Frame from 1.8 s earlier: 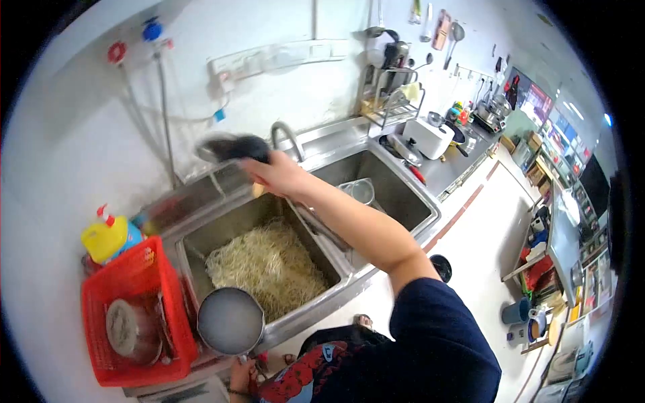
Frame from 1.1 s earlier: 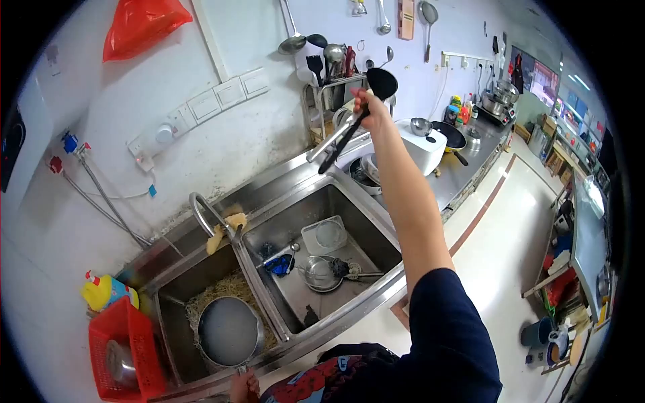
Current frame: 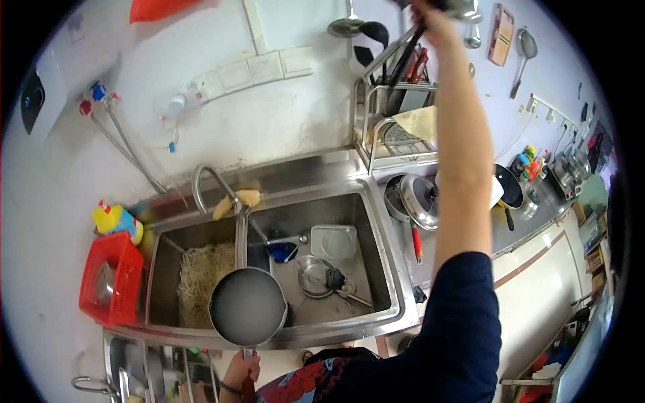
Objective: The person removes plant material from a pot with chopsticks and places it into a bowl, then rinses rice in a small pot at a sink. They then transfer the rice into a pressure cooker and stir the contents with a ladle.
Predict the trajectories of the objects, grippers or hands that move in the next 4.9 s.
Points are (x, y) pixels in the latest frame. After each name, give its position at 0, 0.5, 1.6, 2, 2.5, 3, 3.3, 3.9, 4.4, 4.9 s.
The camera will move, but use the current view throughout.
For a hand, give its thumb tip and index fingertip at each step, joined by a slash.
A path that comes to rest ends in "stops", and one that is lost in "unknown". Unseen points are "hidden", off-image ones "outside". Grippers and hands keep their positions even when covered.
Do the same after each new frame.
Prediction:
small saucepan with red handle: (248, 308) (245, 291) (248, 266) (248, 256) (249, 244) (256, 237) (260, 234) (262, 229) (257, 223) (256, 221)
black plastic ladle: (413, 40) (322, 226) (327, 260) (310, 272) (325, 277) (330, 276) (331, 278) (319, 271) (317, 276) (318, 278)
large steel ladle: (435, 30) (335, 232) (333, 270) (316, 276) (330, 279) (329, 274) (328, 274) (324, 282) stops
left hand: (259, 358)/(255, 357) (251, 340)/(248, 339) (249, 309)/(245, 308) (247, 301)/(243, 302) (246, 289)/(242, 289) (249, 280)/(245, 280) (253, 276)/(249, 276) (254, 271)/(251, 271) (247, 265)/(244, 265) (244, 264)/(241, 263)
right hand: (413, 2)/(413, 4) (310, 227)/(318, 228) (306, 279)/(307, 278) (297, 272)/(301, 274) (307, 261)/(309, 264) (313, 259)/(313, 266) (313, 260)/(316, 267) (312, 266)/(316, 270) (307, 269)/(310, 268) (308, 274)/(312, 278)

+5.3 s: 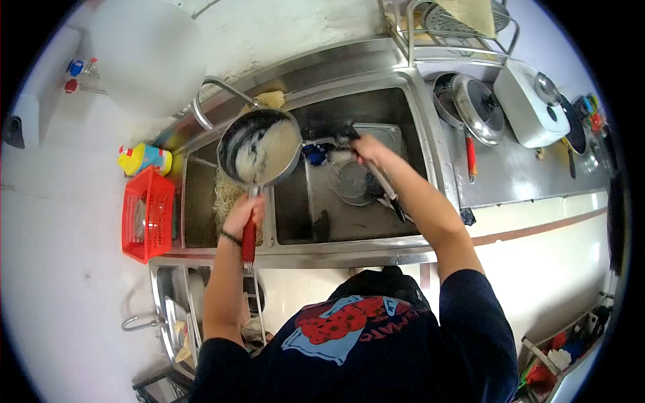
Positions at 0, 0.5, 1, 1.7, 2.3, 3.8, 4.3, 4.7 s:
small saucepan with red handle: (260, 149) (224, 191) (388, 195) (592, 260) hidden hidden hidden hidden
black plastic ladle: (371, 166) (297, 154) (485, 325) (540, 342) (557, 346) hidden hidden hidden
large steel ladle: (373, 169) (306, 144) (477, 326) (534, 336) (553, 338) hidden hidden hidden
left hand: (261, 199)/(260, 200) (225, 238)/(223, 243) (356, 249)/(358, 246) (575, 279)/(575, 276) unknown
right hand: (348, 144)/(350, 151) (301, 153)/(305, 149) (490, 305)/(484, 309) (481, 377)/(480, 378) (559, 339)/(557, 341) unknown

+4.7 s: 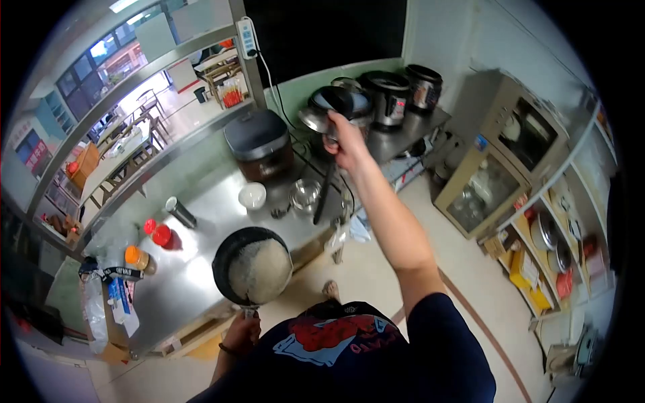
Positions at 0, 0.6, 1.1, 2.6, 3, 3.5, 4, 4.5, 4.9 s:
small saucepan with red handle: (252, 268) (234, 244) (235, 234) (381, 68) (391, 77) (382, 70) (387, 78) (392, 74) (382, 69)
black plastic ladle: (333, 151) (264, 125) (227, 158) (486, 187) (478, 167) (476, 156) (479, 164) (483, 161) (481, 155)
large steel ladle: (326, 136) (300, 107) (297, 115) stops
small steel ladle: (335, 166) (267, 144) (233, 171) (485, 190) (479, 170) (477, 159) (481, 167) (485, 164) hidden
left hand: (259, 322)/(255, 320) (263, 280)/(260, 281) (273, 271)/(269, 269) (381, 79)/(373, 79) (387, 82)/(380, 79) (391, 78)/(383, 79) (396, 88)/(392, 90) (395, 77)/(399, 80) (389, 80)/(389, 81)
right hand: (334, 115)/(330, 125) (273, 100)/(276, 109) (231, 131)/(226, 138) (484, 183)/(482, 187) (475, 162)/(475, 167) (471, 150)/(471, 155) (476, 160)/(476, 165) (479, 158)/(479, 162) (477, 153)/(478, 158)

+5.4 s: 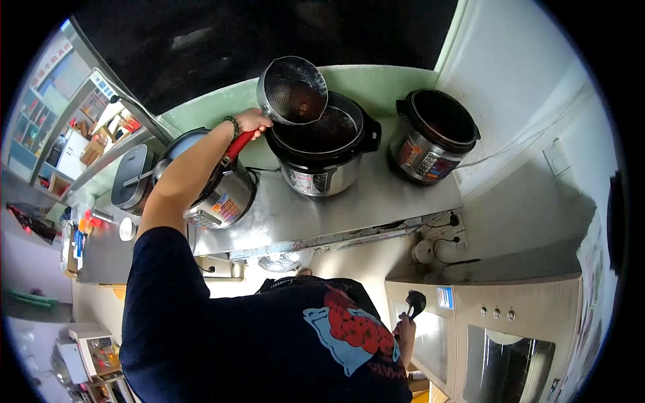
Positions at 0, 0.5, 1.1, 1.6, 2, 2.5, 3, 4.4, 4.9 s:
small saucepan with red handle: (292, 92) (304, 88) (310, 87) (279, 78) (271, 220) (274, 210) (267, 212) stops
black plastic ladle: (409, 317) (405, 321) (399, 312) (428, 290) (407, 289) (373, 249) (259, 195) (186, 268) (255, 277)
small steel ladle: hidden hidden (397, 315) (426, 281) (405, 275) (366, 224) (265, 180) (127, 247) (121, 249)
left hand: (272, 124)/(267, 124) (280, 119)/(272, 109) (281, 116)/(269, 103) (259, 116)/(274, 130) (256, 252)/(263, 265) (262, 239)/(257, 241) (255, 247)/(257, 237) (119, 258)/(116, 256) (205, 275)/(210, 267)
right hand: (405, 313)/(399, 318) (402, 316)/(397, 321) (400, 305)/(395, 302) (432, 283)/(419, 273) (401, 287)/(398, 279) (365, 252)/(357, 239) (243, 207)/(245, 208) (183, 282)/(187, 277) (237, 311)/(246, 303)

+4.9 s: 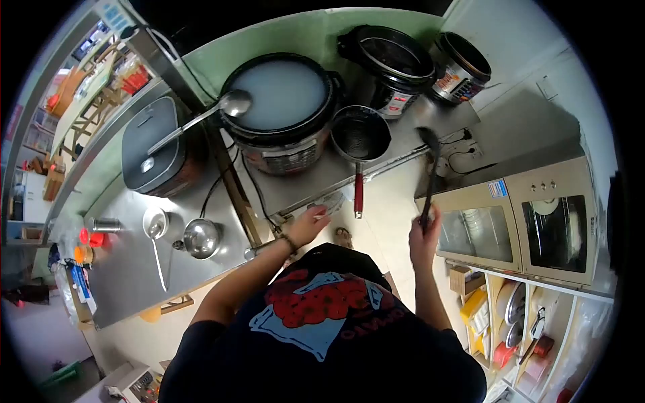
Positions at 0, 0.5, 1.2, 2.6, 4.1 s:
small saucepan with red handle: (360, 136) (371, 140) (307, 163) (377, 29) (388, 22)
black plastic ladle: (431, 177) (461, 113) (326, 75) (463, 31) (486, 61)
left hand: (327, 216)/(322, 207) (372, 176)/(367, 187) (300, 250)/(313, 245) (387, 62)/(384, 69) (397, 41)/(401, 45)
right hand: (417, 222)/(423, 210) (494, 141)/(466, 116) (337, 82)/(333, 77) (474, 42)/(469, 39) (488, 64)/(485, 59)

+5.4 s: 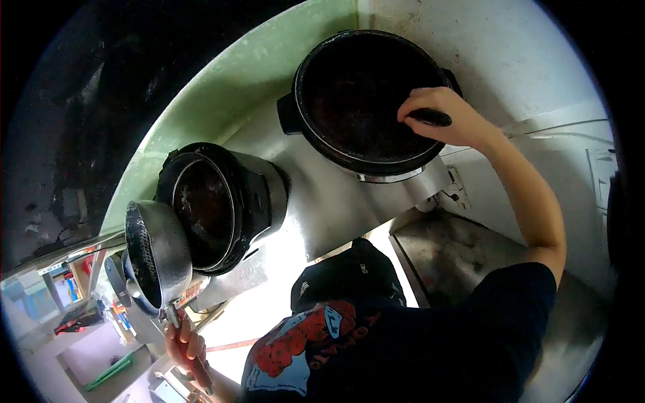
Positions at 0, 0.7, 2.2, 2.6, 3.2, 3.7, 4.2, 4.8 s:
small saucepan with red handle: (158, 256) (160, 246) (163, 249) (163, 250) (160, 314) (232, 298) (227, 271) (227, 268)
black plastic ladle: (408, 115) (417, 97) (408, 87) (416, 95) (375, 136) (389, 125) (395, 116) (392, 194)
left hand: (170, 327)/(181, 312) (170, 322)/(182, 306) (175, 326)/(187, 311) (174, 324)/(187, 309) (204, 361)/(208, 347) (258, 330)/(262, 326) (251, 299)/(254, 295) (241, 302)/(251, 299)
right hand: (416, 120)/(408, 115) (442, 88)/(432, 86) (434, 76)/(423, 75) (422, 97)/(412, 88) (383, 144)/(371, 140) (388, 135)/(382, 128) (423, 111)/(417, 104) (412, 211)/(398, 204)

